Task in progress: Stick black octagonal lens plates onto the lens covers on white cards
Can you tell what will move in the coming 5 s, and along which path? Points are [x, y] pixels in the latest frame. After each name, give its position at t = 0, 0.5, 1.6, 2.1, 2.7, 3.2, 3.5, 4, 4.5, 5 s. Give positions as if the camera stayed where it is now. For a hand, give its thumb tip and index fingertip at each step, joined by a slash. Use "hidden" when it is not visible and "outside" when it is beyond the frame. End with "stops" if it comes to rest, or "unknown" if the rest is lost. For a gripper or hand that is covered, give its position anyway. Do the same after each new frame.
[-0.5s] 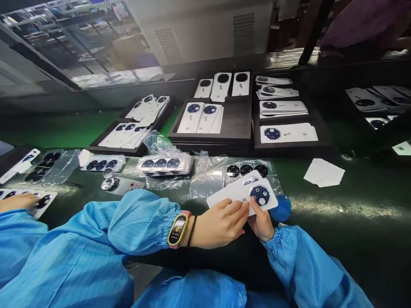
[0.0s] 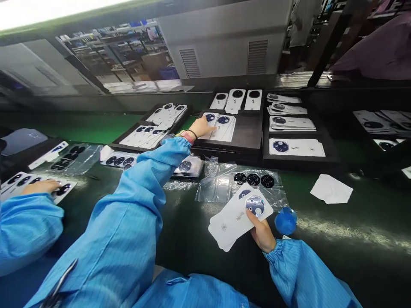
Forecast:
white card with octagonal lens cover: [244, 219] [243, 222] [260, 255] [258, 260] [255, 252] stops
white card with octagonal lens cover: [232, 209] [231, 212] [231, 240] [226, 239] [227, 246] [227, 241] stops
blue protective film: [255, 206] [253, 207] [265, 236] [256, 234] [253, 229] stops
blue protective film: [245, 194] [242, 195] [233, 221] [229, 220] [228, 226] stops
blue protective film: hidden hidden [216, 214] [210, 216] [207, 219] stops
right hand: [247, 208]/[239, 200] [244, 211]/[235, 206] [251, 242]/[261, 227] [250, 240]/[262, 224] [249, 236]/[256, 231] [252, 219]/[250, 221] [252, 216]/[249, 222] [252, 213]/[251, 220] stops

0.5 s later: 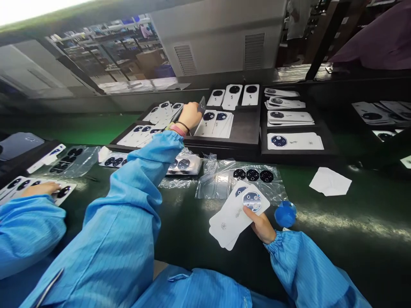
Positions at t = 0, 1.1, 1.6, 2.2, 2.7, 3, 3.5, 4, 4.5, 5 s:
white card with octagonal lens cover: [243, 217] [261, 248] [258, 254] [255, 246] stops
white card with octagonal lens cover: [230, 208] [231, 235] [227, 234] [227, 241] [227, 236] stops
blue protective film: [252, 202] [265, 230] [256, 228] [253, 224] stops
blue protective film: [241, 191] [233, 216] [229, 215] [229, 222] stops
blue protective film: hidden [216, 210] [210, 212] [208, 215] stops
right hand: [243, 206]/[235, 201] [251, 236]/[260, 221] [250, 234]/[262, 218] [249, 230]/[255, 226] [252, 214]/[250, 216] [252, 211]/[249, 217] [251, 208]/[251, 215] [253, 210]/[252, 214] [251, 209]/[252, 215] [251, 211]/[253, 218]

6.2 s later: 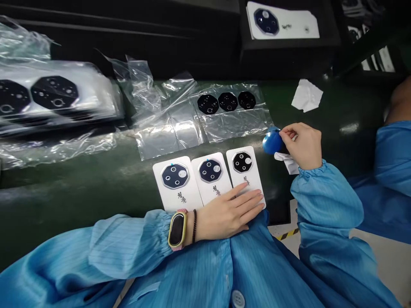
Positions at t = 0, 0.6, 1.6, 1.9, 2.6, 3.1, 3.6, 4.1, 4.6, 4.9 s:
blue protective film: [273, 139] [260, 144] hidden hidden hidden hidden hidden hidden hidden hidden
blue protective film: [210, 170] [210, 170] [210, 170] [210, 170] [210, 170] [210, 170] [210, 170] [210, 170] [206, 172] [173, 157]
left hand: [254, 223]/[261, 204] [231, 223]/[240, 205] [229, 219]/[239, 204] [229, 219]/[239, 204] [228, 217]/[238, 204] [228, 215]/[238, 203] [227, 216]/[237, 203] stops
right hand: [282, 133]/[280, 137] [203, 157]/[204, 163] [201, 159]/[206, 161] [202, 158]/[206, 163] [206, 161]/[209, 168] [211, 168]/[212, 175] [203, 164]/[208, 167] [211, 162]/[213, 168] [204, 163]/[202, 173] [173, 154]/[170, 160]

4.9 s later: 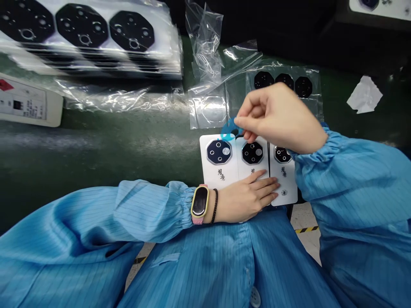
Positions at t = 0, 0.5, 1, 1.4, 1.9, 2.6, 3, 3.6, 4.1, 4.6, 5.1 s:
blue protective film: [231, 129] [329, 131] [321, 135] hidden hidden hidden hidden hidden hidden hidden hidden
left hand: [266, 204]/[276, 193] [270, 206]/[279, 194] [279, 214]/[287, 205] [247, 202]/[261, 191] [239, 197]/[254, 183] stops
right hand: [235, 126]/[239, 129] [338, 129]/[342, 128] [326, 135]/[332, 124] [285, 126]/[279, 126] [226, 131]/[225, 142] [224, 136]/[222, 139] [227, 134]/[223, 142] [230, 144]/[224, 150] [224, 141]/[222, 151] [223, 144]/[217, 148] [213, 145]/[203, 151]

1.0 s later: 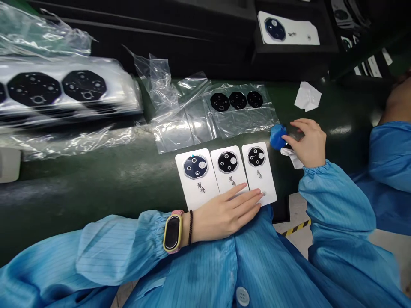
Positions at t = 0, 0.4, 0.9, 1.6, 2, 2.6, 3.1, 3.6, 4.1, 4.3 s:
blue protective film: [195, 167] [195, 167] [195, 167] [195, 167] [195, 167] [195, 167] [195, 167] [195, 167] [183, 171] [181, 171]
left hand: [252, 215]/[259, 205] [219, 211]/[232, 197] [214, 208]/[227, 191] stops
right hand: [283, 135]/[286, 125] [238, 137]/[235, 138] [192, 150]/[193, 159] [191, 154]/[190, 158] [192, 152]/[192, 160] [195, 161]/[193, 167] [188, 160]/[191, 168] [190, 162]/[187, 166] [179, 165]/[171, 173] [176, 164]/[165, 169]

